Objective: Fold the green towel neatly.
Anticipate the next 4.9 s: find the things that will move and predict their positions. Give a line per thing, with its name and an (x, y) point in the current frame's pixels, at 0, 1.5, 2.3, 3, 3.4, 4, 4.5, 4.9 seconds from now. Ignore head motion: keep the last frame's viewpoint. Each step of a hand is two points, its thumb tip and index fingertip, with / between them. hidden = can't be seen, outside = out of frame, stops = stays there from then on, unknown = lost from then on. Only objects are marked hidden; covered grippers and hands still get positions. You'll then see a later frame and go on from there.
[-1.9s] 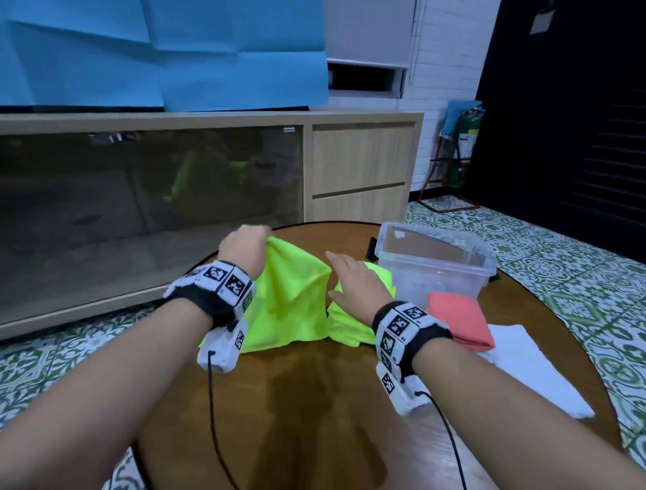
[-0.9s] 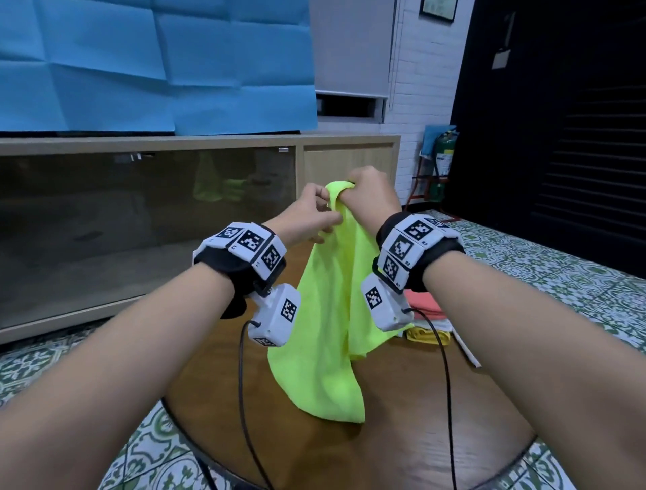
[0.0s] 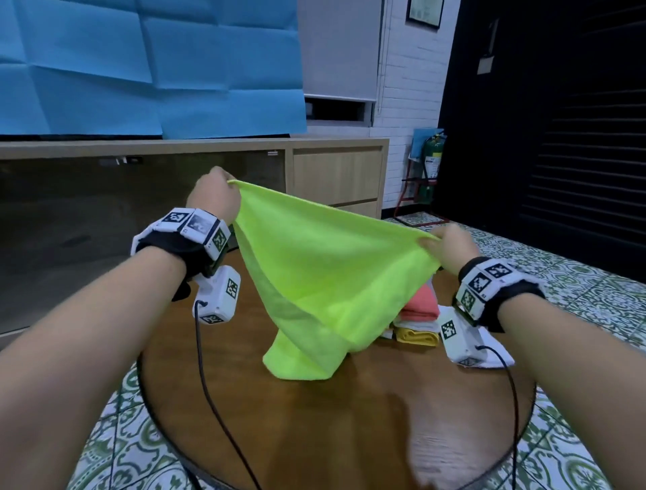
neon green towel: (328, 271) (361, 258) (353, 404) (347, 409) (343, 402) (351, 402) (353, 386) (349, 387)
left hand: (226, 181)/(228, 178) (241, 171)/(246, 170) (265, 344)/(258, 350) (273, 349)/(263, 357) (247, 350)/(256, 318) (260, 353)/(257, 352) (262, 328)/(260, 335) (269, 328)/(263, 334)
right hand: (420, 238)/(423, 251) (489, 161)/(481, 167) (439, 353)/(441, 361) (428, 356)/(437, 344) (429, 356)/(435, 344) (437, 373)/(439, 372) (438, 338)/(440, 334) (435, 344)/(439, 352)

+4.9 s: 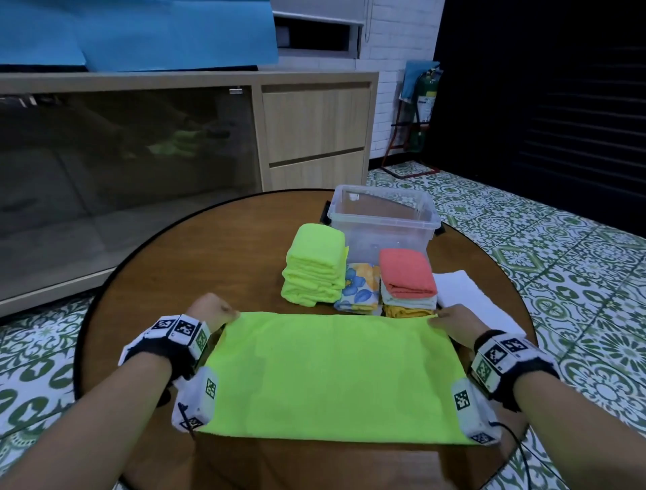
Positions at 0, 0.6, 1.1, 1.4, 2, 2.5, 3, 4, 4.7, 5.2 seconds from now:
neon green towel: (333, 376) (339, 324) (326, 282) (326, 294) (325, 298) (325, 298) (325, 306) (324, 365) (319, 352) (318, 337)
left hand: (238, 312)/(232, 318) (214, 264)/(213, 263) (177, 226)/(178, 221) (177, 225)/(180, 223) (171, 237)/(172, 234) (167, 240)/(160, 233) (167, 248)/(175, 230) (216, 334)/(200, 312) (188, 358)/(198, 356) (186, 337)/(196, 327)
right hand: (430, 323)/(434, 331) (468, 275)/(464, 269) (476, 240)/(467, 239) (473, 237)/(467, 230) (468, 239)/(462, 233) (475, 246)/(473, 242) (475, 250)/(466, 241) (424, 312)/(439, 309) (448, 349)/(442, 355) (444, 330)/(444, 338)

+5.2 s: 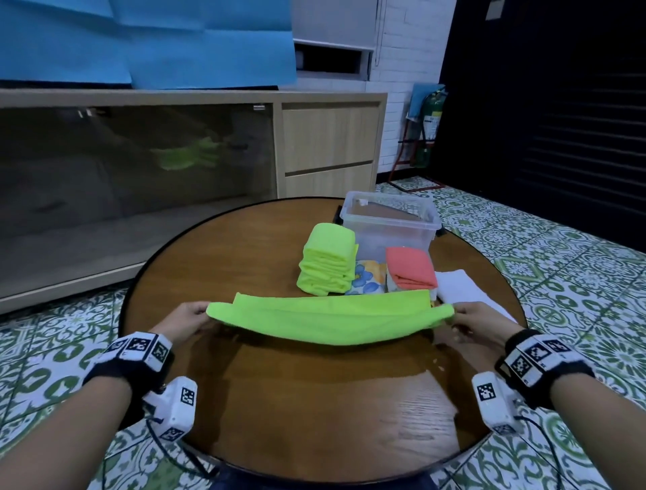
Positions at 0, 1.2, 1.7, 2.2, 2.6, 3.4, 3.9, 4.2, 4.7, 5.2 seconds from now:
neon green towel: (331, 318) (332, 333) (330, 334) (325, 336) (322, 335) (327, 338) (325, 331) (331, 302) (329, 335) (330, 332)
left hand: (215, 314)/(223, 307) (226, 314)/(216, 316) (234, 308)/(224, 293) (247, 328)/(260, 306) (234, 312)/(238, 299) (268, 338)/(261, 311) (231, 323)/(237, 319) (222, 271)/(230, 279) (237, 320)/(219, 308) (236, 317)/(222, 325)
right hand: (443, 316)/(443, 322) (430, 319)/(432, 308) (434, 309)/(428, 300) (397, 342)/(400, 317) (398, 341)/(406, 315) (393, 345)/(398, 320) (428, 333)/(420, 324) (444, 279)/(443, 284) (415, 339)/(423, 299) (426, 316)/(440, 321)

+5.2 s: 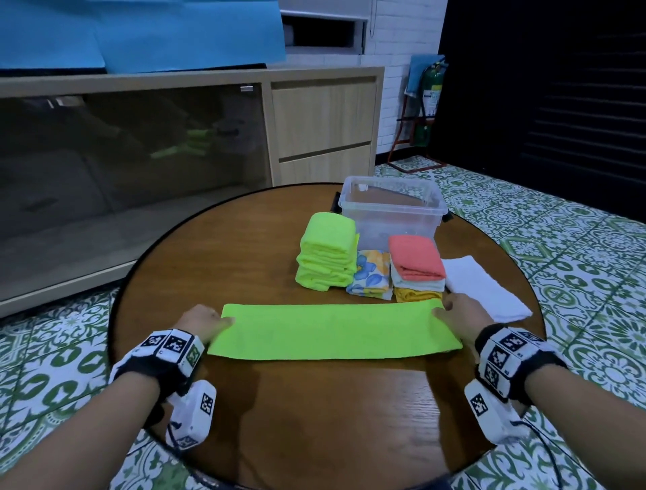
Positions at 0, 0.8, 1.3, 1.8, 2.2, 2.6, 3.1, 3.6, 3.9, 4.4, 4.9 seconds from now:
neon green towel: (333, 330) (336, 323) (328, 326) (339, 320) (344, 324) (335, 324) (347, 321) (350, 323) (349, 322) (343, 321) (335, 321)
left hand: (232, 319)/(218, 327) (231, 317)/(239, 294) (234, 322)/(222, 329) (234, 313)/(244, 290) (224, 331)/(241, 298) (232, 312)/(248, 280) (298, 335)/(299, 289) (284, 324)/(286, 297) (286, 320)/(286, 296) (270, 312)/(259, 320) (290, 319)/(276, 300)
right hand: (434, 309)/(450, 314) (441, 312)/(431, 309) (362, 339)/(366, 308) (260, 331)/(269, 301) (252, 336)/(264, 305) (259, 340)/(269, 309) (299, 331)/(302, 303) (296, 340)/(302, 310) (295, 336)/(291, 305) (294, 339)/(293, 305) (292, 350)/(297, 313)

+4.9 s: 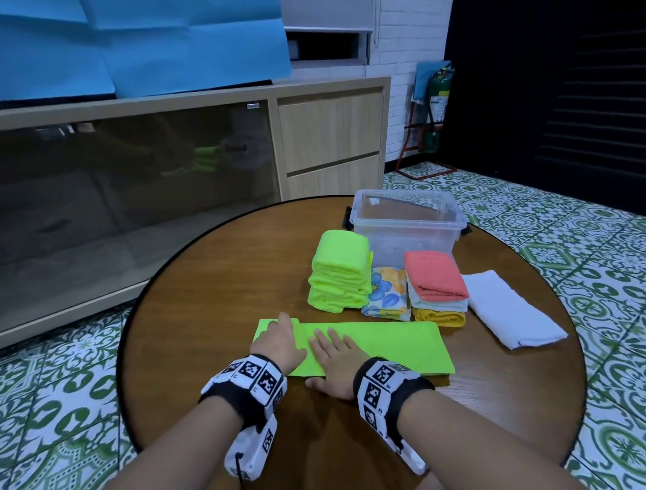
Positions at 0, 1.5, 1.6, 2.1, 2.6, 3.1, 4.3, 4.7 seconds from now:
neon green towel: (351, 347) (355, 346) (355, 347) (327, 346) (350, 350) (346, 352) (369, 350) (382, 349)
left hand: (303, 345)/(288, 324) (296, 352)/(292, 322) (290, 343)/(283, 313) (257, 331)/(249, 309) (326, 329)/(323, 309) (334, 347)/(325, 316) (352, 323)/(345, 310) (373, 323)/(357, 342)
right hand: (306, 380)/(310, 337) (308, 385)/(297, 347) (307, 385)/(297, 347) (327, 373)/(323, 340) (329, 387)/(326, 347) (333, 364)/(338, 337) (373, 327)/(387, 340) (391, 334)/(406, 340)

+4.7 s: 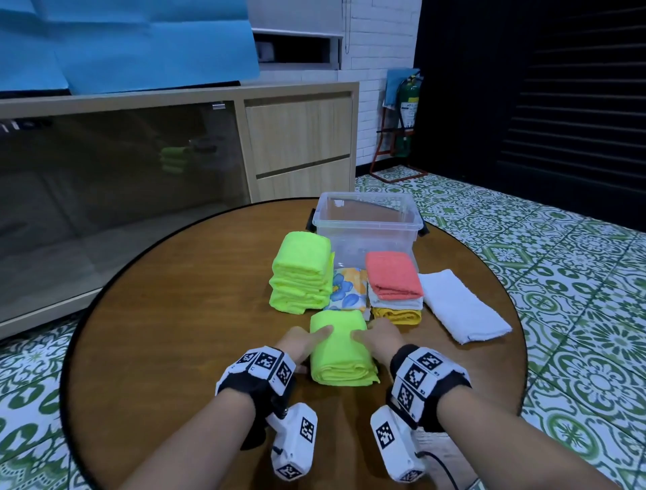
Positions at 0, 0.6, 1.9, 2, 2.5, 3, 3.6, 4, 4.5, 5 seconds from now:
neon green towel: (341, 349) (327, 293) (296, 246) (296, 241) (287, 247) (293, 246) (195, 256) (204, 253) (208, 252) (197, 249)
stack of folded neon green towels: (302, 272) (302, 272) (302, 272) (302, 272) (302, 272) (292, 276) (194, 291) (203, 288) (208, 292) (190, 277)
left hand: (331, 323)/(318, 343) (323, 274)/(307, 267) (293, 244)/(274, 245) (294, 236)/(278, 242) (285, 247)/(274, 256) (288, 238)/(278, 255) (197, 250)/(195, 276) (205, 241)/(192, 227) (208, 244)/(195, 230) (268, 236)/(262, 216)
right hand: (350, 333)/(364, 339) (340, 282)/(345, 272) (311, 249)/(316, 250) (313, 243)/(317, 241) (298, 247)/(303, 236) (289, 249)/(306, 270) (192, 256)/(216, 277) (216, 240)/(237, 248) (218, 242)/(239, 252) (286, 245)/(296, 252)

